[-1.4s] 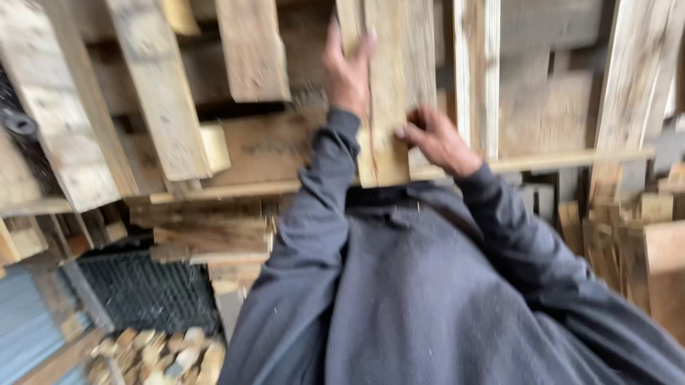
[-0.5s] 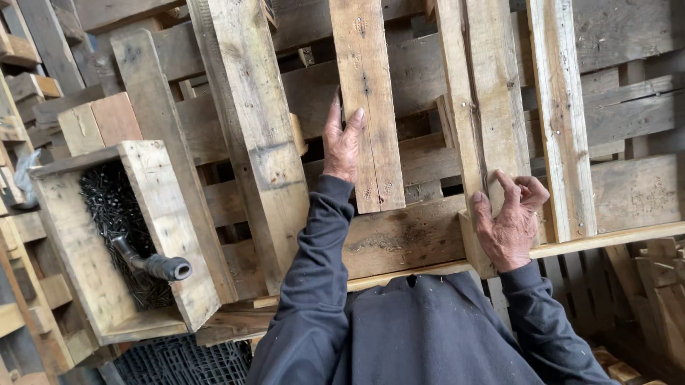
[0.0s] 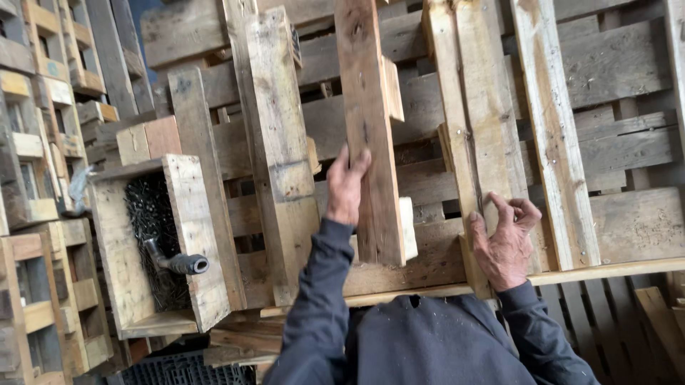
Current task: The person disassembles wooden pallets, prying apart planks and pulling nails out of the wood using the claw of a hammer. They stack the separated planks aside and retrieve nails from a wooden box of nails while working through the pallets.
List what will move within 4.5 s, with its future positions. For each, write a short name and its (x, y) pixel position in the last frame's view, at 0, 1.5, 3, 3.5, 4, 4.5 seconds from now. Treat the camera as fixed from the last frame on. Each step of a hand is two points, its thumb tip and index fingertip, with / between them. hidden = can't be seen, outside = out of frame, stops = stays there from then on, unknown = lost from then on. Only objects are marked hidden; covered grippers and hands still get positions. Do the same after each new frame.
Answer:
reddish-brown board with blocks: (369, 123) outside outside outside outside outside
left hand: (366, 152)/(350, 137) (583, 134)/(562, 105) (568, 181)/(550, 148) (566, 177)/(558, 133) (551, 165)/(547, 134) (603, 129)/(591, 94)
right hand: (473, 217)/(494, 196) (654, 165)/(641, 183) (622, 212)/(662, 184) (625, 213)/(662, 183) (587, 225)/(611, 207) (598, 195)/(614, 184)

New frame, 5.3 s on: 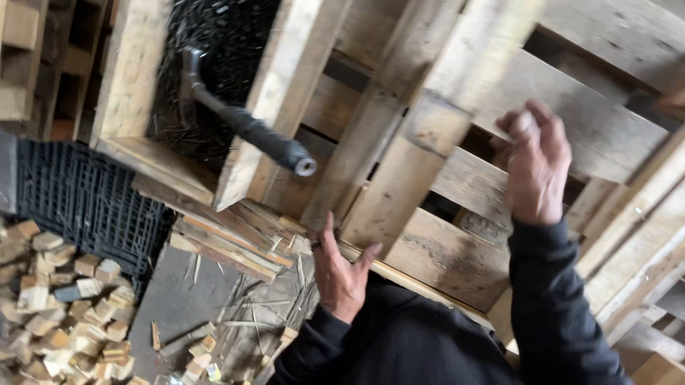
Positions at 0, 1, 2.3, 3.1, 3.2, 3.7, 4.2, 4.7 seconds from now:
split yellowish board with blocks: (637, 241) (637, 241) (637, 241) outside (684, 249) (664, 268) outside outside
gray board with SM-stamped block: (444, 102) (467, 116) (443, 132) (443, 132) (443, 132) hidden hidden hidden
left hand: (381, 245)/(326, 210) (364, 271)/(342, 250) (255, 204)/(207, 172) (611, 267)/(624, 256) (603, 264)/(619, 255) (596, 275)/(584, 253) outside outside
right hand: (527, 121)/(528, 103) (515, 92)/(511, 89) (439, 210)/(442, 201) (538, 306)/(573, 290) (546, 312)/(577, 295) outside (614, 376)/(649, 375) outside

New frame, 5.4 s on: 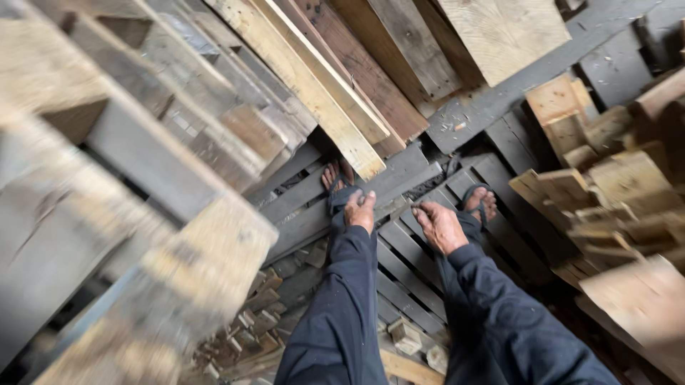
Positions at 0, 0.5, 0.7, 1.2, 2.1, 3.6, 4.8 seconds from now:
pale yellow plank: (326, 70) (326, 75) (320, 76) (328, 66) (389, 98) (394, 92) (370, 95)
weathered plank with dark nail stains: hidden hidden hidden hidden (317, 84) (321, 85) (338, 110)
tan plank with red knot: (305, 91) (305, 91) (296, 85) (304, 79) (302, 95) (300, 94) (322, 123)
left hand: (378, 178)/(360, 176) (330, 138)/(338, 144) (346, 134)/(339, 140) (357, 132)/(351, 139) (341, 142)/(320, 148) (348, 110)/(352, 113) (404, 168)/(409, 155)
right hand: (399, 195)/(399, 190) (360, 120)/(367, 108) (359, 135)/(364, 124) (374, 130)/(377, 133) (489, 149)/(462, 153) (454, 168)/(442, 167) (449, 204)/(449, 182)

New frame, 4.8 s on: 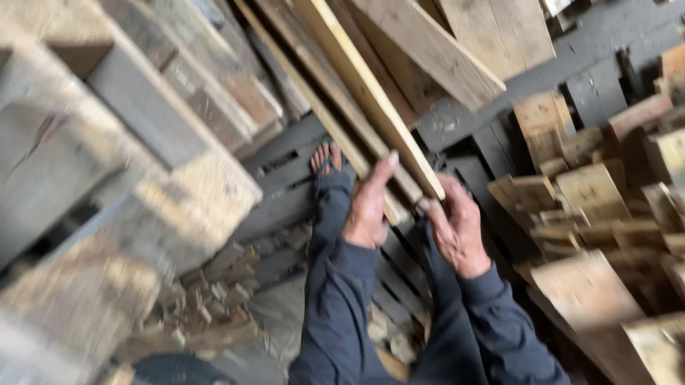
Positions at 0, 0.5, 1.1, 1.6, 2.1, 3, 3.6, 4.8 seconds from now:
pale yellow plank: (364, 86) (381, 181) (341, 147) (379, 232) (453, 15) stops
weathered plank with dark nail stains: (332, 96) (356, 225) (343, 223) (311, 280) outside outside outside outside
tan plank with red knot: (316, 107) (330, 236) (320, 238) (299, 289) (333, 334) hidden hidden outside
left hand: (388, 159)/(394, 150) (411, 259)/(451, 261) (408, 226)/(449, 232) (332, 318)/(369, 306) outside outside outside outside
right hand: (425, 199)/(427, 178) (478, 365)/(487, 325) (447, 260)/(440, 209) outside/(501, 284) (416, 268)/(370, 237) outside outside unknown

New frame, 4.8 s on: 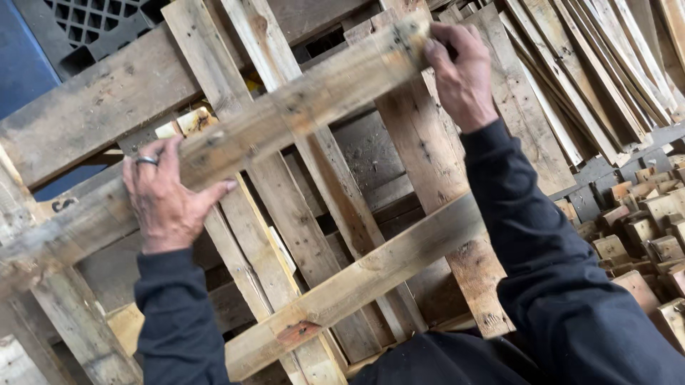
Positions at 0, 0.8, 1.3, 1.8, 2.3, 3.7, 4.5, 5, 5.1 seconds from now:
weathered plank with dark nail stains: (230, 144) (202, 141) (221, 124) (271, 150) (265, 153) (206, 142) (203, 143) (179, 134) (179, 134)
left hand: (237, 187)/(179, 141) (377, 80)/(341, 9) (374, 81)/(331, 22) (413, 120)/(369, 85) (370, 119)/(366, 77) (376, 83)/(346, 31) (374, 92)/(349, 35) (390, 113)/(353, 62) (400, 197)/(370, 148)
right hand: (431, 43)/(430, 33) (408, 39)/(406, 31) (414, 37)/(409, 33) (448, 25)/(426, 22) (432, 45)/(429, 36) (406, 50)/(407, 50) (406, 51)/(409, 54) (449, 70)/(447, 74) (516, 109)/(510, 115)

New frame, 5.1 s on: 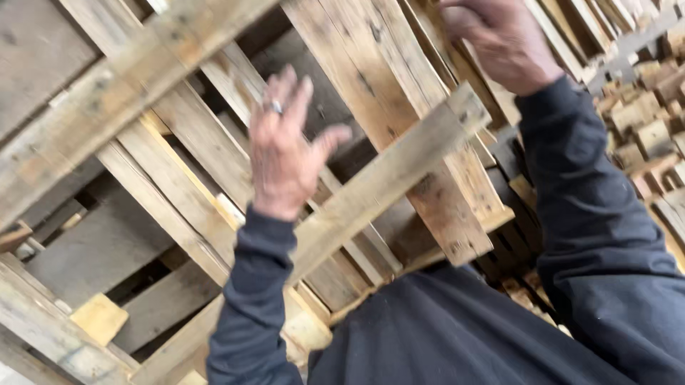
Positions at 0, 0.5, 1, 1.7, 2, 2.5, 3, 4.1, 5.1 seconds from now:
tan plank with red knot: (316, 237) (316, 241) (328, 300) (308, 312) (318, 317) (326, 337) (333, 341) (355, 335) (343, 325)
left hand: (344, 140)/(301, 89) (353, 232)/(332, 192) (366, 289)/(340, 254) (362, 272)/(337, 243) (357, 271)/(335, 239) (367, 292)/(353, 272) (406, 300)/(381, 267) (449, 264)/(448, 238) (453, 257)/(448, 226)
right hand: (456, 19)/(452, 28) (474, 110)/(470, 99) (473, 195)/(469, 183) (476, 176)/(470, 164) (474, 185)/(469, 174) (478, 217)/(473, 202) (480, 222)/(477, 199) (418, 248)/(460, 224) (430, 233)/(466, 214)

